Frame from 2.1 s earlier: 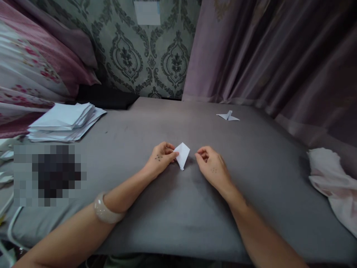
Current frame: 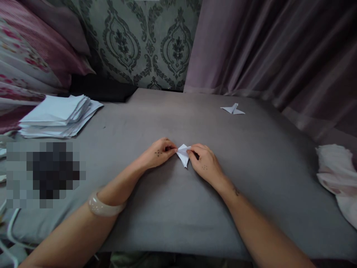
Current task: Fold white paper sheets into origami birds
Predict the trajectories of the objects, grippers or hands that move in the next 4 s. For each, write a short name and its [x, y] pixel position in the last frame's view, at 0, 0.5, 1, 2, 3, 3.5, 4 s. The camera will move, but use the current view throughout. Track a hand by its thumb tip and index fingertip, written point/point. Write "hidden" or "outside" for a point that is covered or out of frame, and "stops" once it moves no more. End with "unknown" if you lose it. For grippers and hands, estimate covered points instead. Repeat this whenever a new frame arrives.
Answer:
partly folded white origami paper: [184, 154] [184, 151] [184, 152] [184, 153] [185, 153] [190, 148] [191, 148]
left hand: [178, 150]/[179, 153] [177, 149]/[177, 152] [177, 151]/[176, 152] [175, 158]/[179, 159] [178, 154]/[177, 152] [186, 150]/[184, 142] [191, 150]/[185, 142]
right hand: [190, 151]/[186, 154] [190, 147]/[189, 151] [190, 148]/[190, 152] [192, 156]/[184, 151] [196, 156]/[191, 144] [198, 146]/[200, 141] [207, 151]/[213, 134]

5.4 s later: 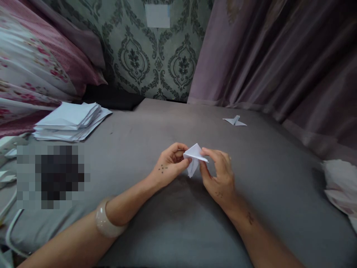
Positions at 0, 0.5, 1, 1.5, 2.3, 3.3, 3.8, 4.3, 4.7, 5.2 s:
partly folded white origami paper: [195, 157] [195, 158] [193, 160] [192, 161] [189, 155] [189, 163] stops
left hand: [195, 158]/[190, 153] [196, 160]/[195, 153] [195, 157]/[193, 155] [194, 158]/[191, 158] [190, 152]/[187, 152] [189, 161]/[191, 158] [179, 167]/[184, 163] [182, 160]/[180, 163] [182, 162]/[179, 160] [184, 164]/[181, 163]
right hand: [204, 162]/[202, 151] [205, 159]/[206, 148] [201, 160]/[206, 148] [197, 159]/[202, 150] [201, 159]/[201, 150] [202, 162]/[194, 156] [197, 171]/[190, 156] [193, 161]/[191, 156] [193, 160]/[193, 154] [196, 162]/[194, 153]

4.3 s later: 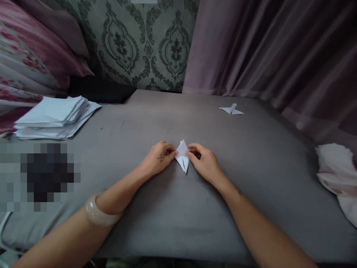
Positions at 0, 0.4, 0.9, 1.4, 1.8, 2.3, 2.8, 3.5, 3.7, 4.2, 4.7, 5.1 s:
partly folded white origami paper: [183, 156] [183, 156] [183, 156] [190, 142] [190, 142] [190, 146] [195, 155] [188, 154] [186, 151] [192, 153] [189, 147] [188, 151]
left hand: [177, 152]/[175, 155] [177, 154]/[175, 153] [179, 155]/[177, 155] [179, 148]/[181, 148] [177, 149]/[182, 149] [180, 151]/[185, 149] [182, 150]/[187, 145] [182, 142]/[184, 152] [181, 141]/[183, 149] [192, 155]/[192, 149] [190, 152]/[186, 150] [186, 156]/[186, 154]
right hand: [189, 153]/[186, 148] [188, 151]/[188, 145] [192, 153]/[189, 144] [203, 145]/[203, 137] [207, 142]/[205, 142] [200, 151]/[196, 141] [202, 146]/[198, 143] [198, 154]/[192, 149] [194, 161]/[189, 146] [196, 145]/[200, 144] [191, 155]/[187, 147] [192, 161]/[188, 151]

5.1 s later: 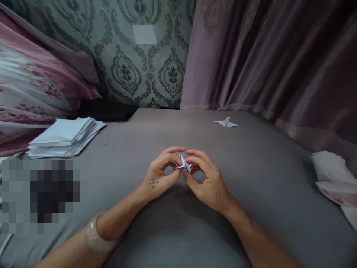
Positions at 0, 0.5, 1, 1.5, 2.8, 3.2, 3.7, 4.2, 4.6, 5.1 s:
partly folded white origami paper: [184, 164] [183, 168] [186, 166] [185, 163] [182, 175] [181, 174] [185, 168] [184, 166] [182, 168] [183, 169]
left hand: [182, 169]/[183, 167] [183, 172]/[186, 170] [183, 170]/[188, 168] [182, 167]/[185, 166] [187, 165]/[184, 167] [185, 162]/[179, 167] [185, 161]/[184, 168] [183, 162]/[183, 165] [179, 164]/[180, 162] [176, 170]/[182, 167]
right hand: [188, 173]/[184, 164] [191, 178]/[185, 169] [190, 179]/[189, 171] [193, 174]/[186, 169] [183, 168]/[185, 169] [181, 169]/[181, 174] [185, 164]/[184, 168] [188, 162]/[187, 168] [186, 164]/[189, 161] [190, 168]/[186, 164]

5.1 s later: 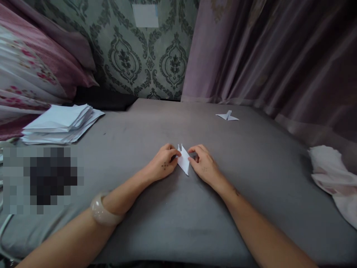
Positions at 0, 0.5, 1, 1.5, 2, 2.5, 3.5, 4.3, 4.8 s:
left hand: [177, 159]/[183, 158] [178, 160]/[180, 161] [180, 149]/[177, 159] [180, 154]/[175, 161] [180, 155]/[175, 160] [180, 157]/[175, 161] [176, 165]/[182, 165] [180, 159]/[184, 158] [182, 149]/[181, 153]
right hand: [191, 158]/[187, 154] [191, 160]/[184, 153] [189, 154]/[183, 154] [188, 154]/[184, 153] [187, 153]/[185, 153] [187, 154]/[185, 153] [192, 161]/[181, 152] [198, 159]/[190, 151] [191, 161]/[184, 147]

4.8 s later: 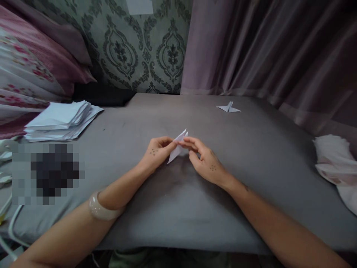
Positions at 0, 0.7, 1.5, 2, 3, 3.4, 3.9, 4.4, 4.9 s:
partly folded white origami paper: [179, 147] [184, 153] [186, 156] [185, 150] [186, 149] [187, 145] [186, 143] [184, 145] [182, 149]
left hand: [180, 142]/[179, 146] [183, 148]/[180, 144] [175, 158]/[183, 157] [181, 151]/[178, 158] [181, 155]/[179, 153] [184, 151]/[182, 150] [187, 149]/[186, 151] [179, 149]/[182, 145] [178, 149]/[178, 142]
right hand: [189, 153]/[182, 140] [188, 150]/[191, 142] [198, 158]/[186, 148] [191, 153]/[188, 147] [192, 154]/[190, 144] [189, 151]/[188, 139] [187, 149]/[191, 140] [194, 150]/[190, 137] [187, 150]/[186, 138]

